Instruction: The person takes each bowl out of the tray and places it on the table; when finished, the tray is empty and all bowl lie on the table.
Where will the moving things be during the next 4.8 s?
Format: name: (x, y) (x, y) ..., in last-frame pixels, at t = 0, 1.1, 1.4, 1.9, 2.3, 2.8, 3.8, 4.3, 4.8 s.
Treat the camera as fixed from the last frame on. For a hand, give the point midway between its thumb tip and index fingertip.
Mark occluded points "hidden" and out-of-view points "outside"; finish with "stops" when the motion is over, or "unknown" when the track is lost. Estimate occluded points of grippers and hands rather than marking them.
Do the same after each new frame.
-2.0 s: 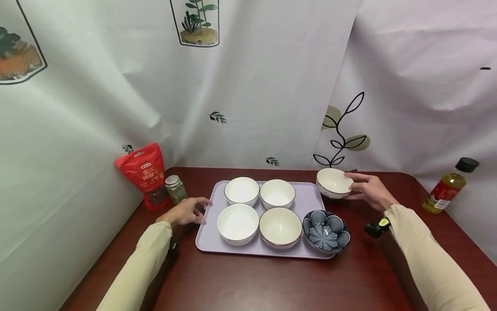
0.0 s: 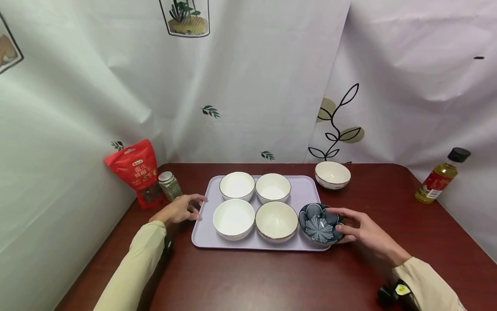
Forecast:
blue flower-shaped bowl: (321, 225) (343, 214) (356, 208) (368, 201) (375, 188) (370, 180) stops
right hand: (330, 222) (352, 215) (367, 209) (378, 203) (385, 192) (380, 184) (380, 179) (385, 178) (342, 195)

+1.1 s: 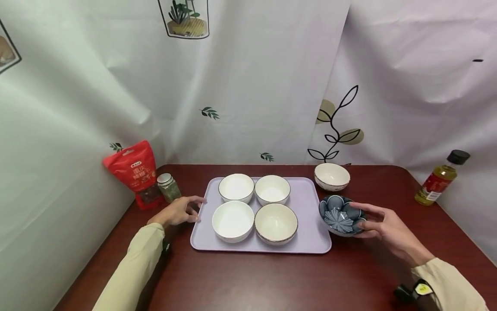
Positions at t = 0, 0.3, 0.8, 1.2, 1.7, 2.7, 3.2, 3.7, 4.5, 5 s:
blue flower-shaped bowl: (342, 216) (356, 210) (367, 203) (374, 190) (369, 182) (368, 177) stops
right hand: (352, 217) (366, 211) (377, 204) (385, 194) (379, 186) (379, 181) (385, 180) (341, 197) (284, 220) (280, 221)

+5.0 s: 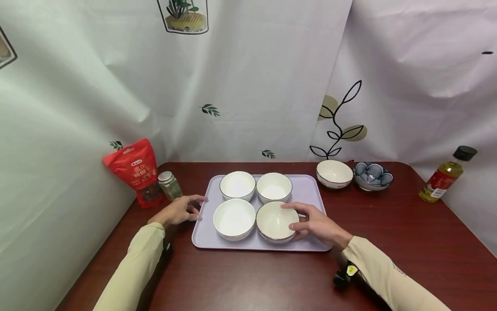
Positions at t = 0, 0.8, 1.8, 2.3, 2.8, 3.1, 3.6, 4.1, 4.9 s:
cream bowl with brown rim: (277, 222) (295, 221) (345, 207) (347, 203) stops
right hand: (282, 219) (302, 219) (353, 208) (355, 203) (353, 201) (355, 199) (348, 183) (294, 181) (279, 186)

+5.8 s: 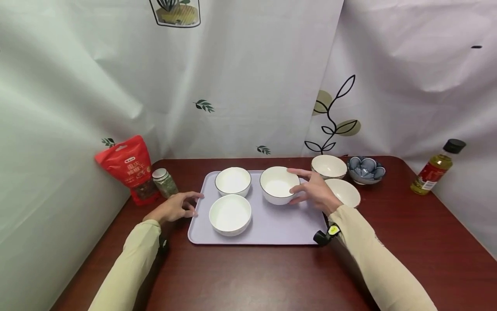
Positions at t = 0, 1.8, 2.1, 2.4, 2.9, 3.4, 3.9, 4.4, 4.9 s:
white bowl with dark rim: (280, 185) (389, 196) (386, 199) (385, 201) (383, 202) (382, 198) stops
right hand: (287, 183) (401, 197) (397, 201) (396, 202) (401, 201) (402, 196) (344, 196) (263, 211) (235, 212)

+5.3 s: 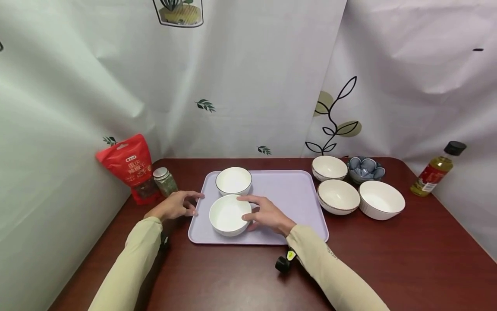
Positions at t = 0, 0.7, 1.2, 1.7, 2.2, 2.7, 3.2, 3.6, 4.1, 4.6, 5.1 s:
plain white bowl: (230, 215) (238, 215) (261, 221) (291, 222) (320, 224) (348, 230) (359, 233) (357, 233) (356, 232) (360, 236) (360, 236)
right hand: (235, 211) (244, 212) (268, 217) (299, 219) (327, 221) (357, 226) (368, 233) (365, 233) (366, 233) (364, 224) (313, 191)

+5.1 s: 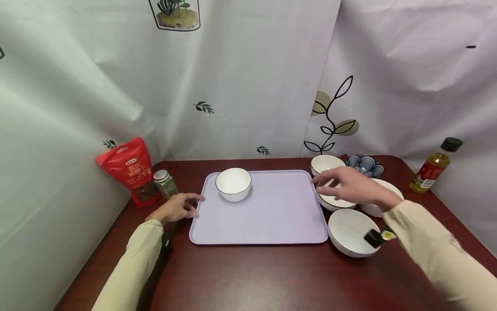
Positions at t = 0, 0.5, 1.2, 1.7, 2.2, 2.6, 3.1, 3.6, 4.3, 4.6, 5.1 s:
white bowl with dark rim: (234, 184) (234, 184) (233, 184) (227, 194) (227, 196) (233, 194) (260, 188) (311, 187) (399, 211) (419, 228) (409, 236)
right hand: (312, 190) (246, 184) (238, 180) (240, 182) (231, 192) (239, 191) (268, 183) (318, 184) (413, 208) (436, 227) (423, 237)

